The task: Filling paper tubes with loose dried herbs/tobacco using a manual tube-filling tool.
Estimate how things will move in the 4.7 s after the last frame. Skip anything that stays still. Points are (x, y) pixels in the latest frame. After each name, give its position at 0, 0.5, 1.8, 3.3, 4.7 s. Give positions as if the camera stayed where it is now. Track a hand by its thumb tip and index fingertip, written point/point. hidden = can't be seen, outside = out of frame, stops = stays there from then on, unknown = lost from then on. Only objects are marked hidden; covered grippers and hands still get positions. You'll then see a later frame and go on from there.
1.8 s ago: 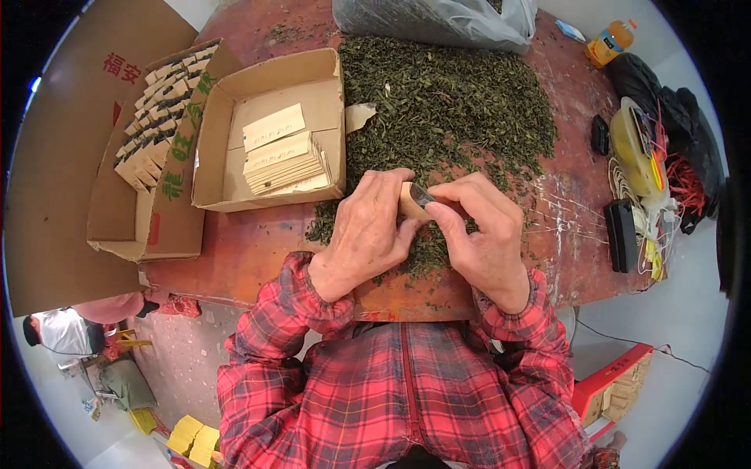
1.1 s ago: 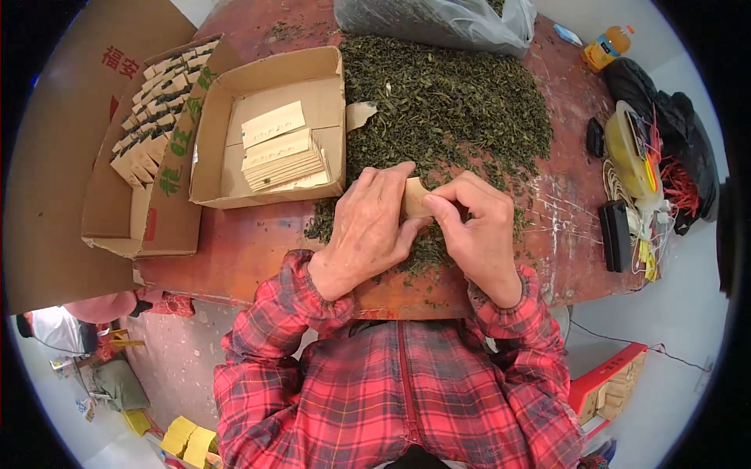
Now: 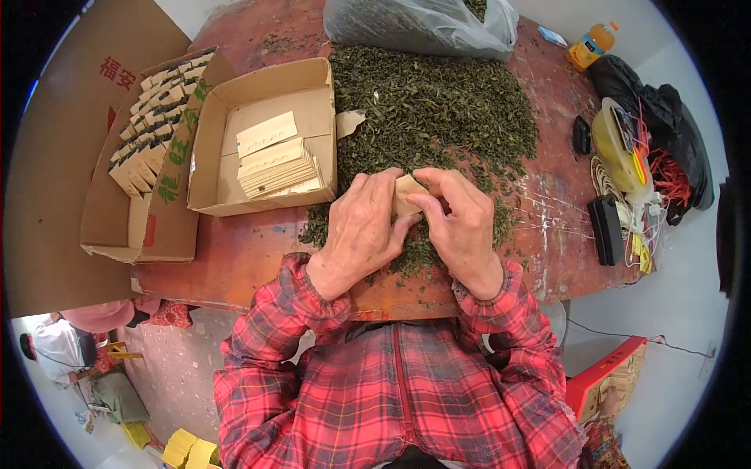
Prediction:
small kraft paper pouch: (407, 196) (405, 195) (391, 206) (398, 204) (398, 200)
left hand: (402, 216)/(401, 170) (401, 213)/(400, 175) (406, 226)/(403, 201) (407, 229)/(403, 193) (408, 214)/(397, 185)
right hand: (418, 190)/(420, 174) (411, 194)/(421, 192) (412, 203)/(397, 187) (398, 229)/(394, 206) (411, 219)/(408, 206)

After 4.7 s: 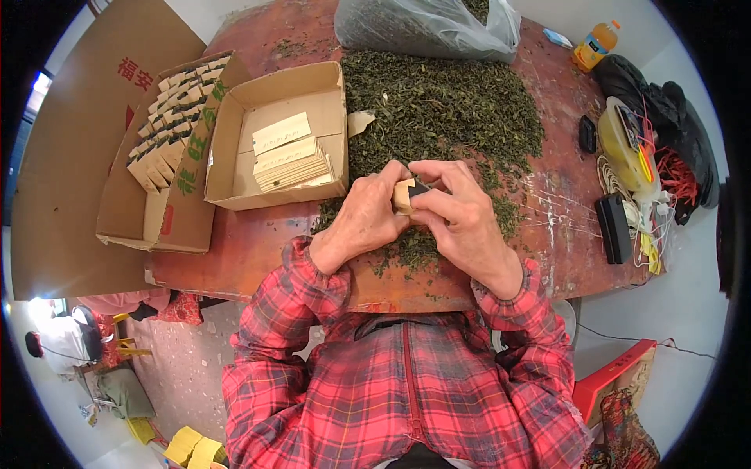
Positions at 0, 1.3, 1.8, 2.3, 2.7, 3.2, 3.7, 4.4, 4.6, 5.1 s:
small kraft paper pouch: (406, 196) (400, 197) (398, 196) (403, 196) (406, 199) (409, 198) (411, 190) (415, 176) stops
clear plastic spoon: hidden (437, 197) (438, 192) (485, 179) (448, 155) (421, 146) (437, 142) (463, 158) (453, 158) (441, 158)
left hand: (416, 210)/(405, 182) (425, 212)/(402, 196) (423, 208)/(395, 194) (423, 211)/(397, 196) (426, 212)/(402, 197) (426, 211)/(403, 197) (431, 205)/(407, 194) (436, 200)/(415, 183) stops
right hand: (419, 214)/(414, 200) (456, 214)/(459, 187) (466, 207)/(459, 193) (508, 187)/(509, 177) (468, 160)/(467, 154) (435, 147)/(434, 139) (460, 147)/(459, 138) (497, 166)/(495, 153) (494, 167)/(490, 154) (482, 179)/(473, 165)

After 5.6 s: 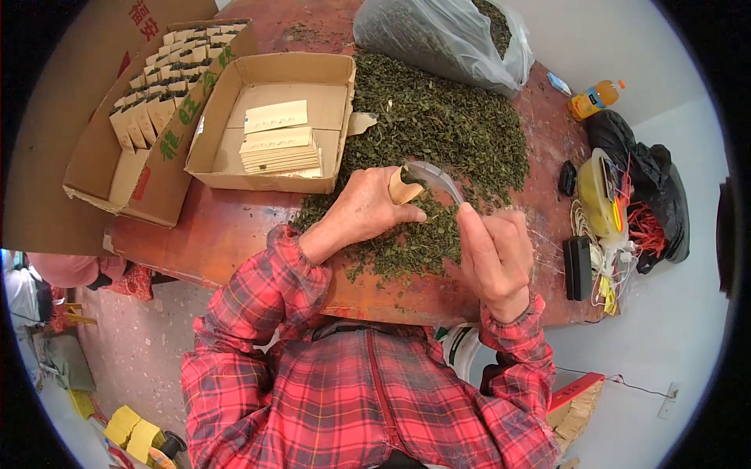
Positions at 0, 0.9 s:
clear plastic spoon: (437, 177) (484, 179)
left hand: (422, 216)/(408, 193) (418, 223)/(392, 202)
right hand: (468, 218)/(463, 204) (502, 185)/(503, 181)

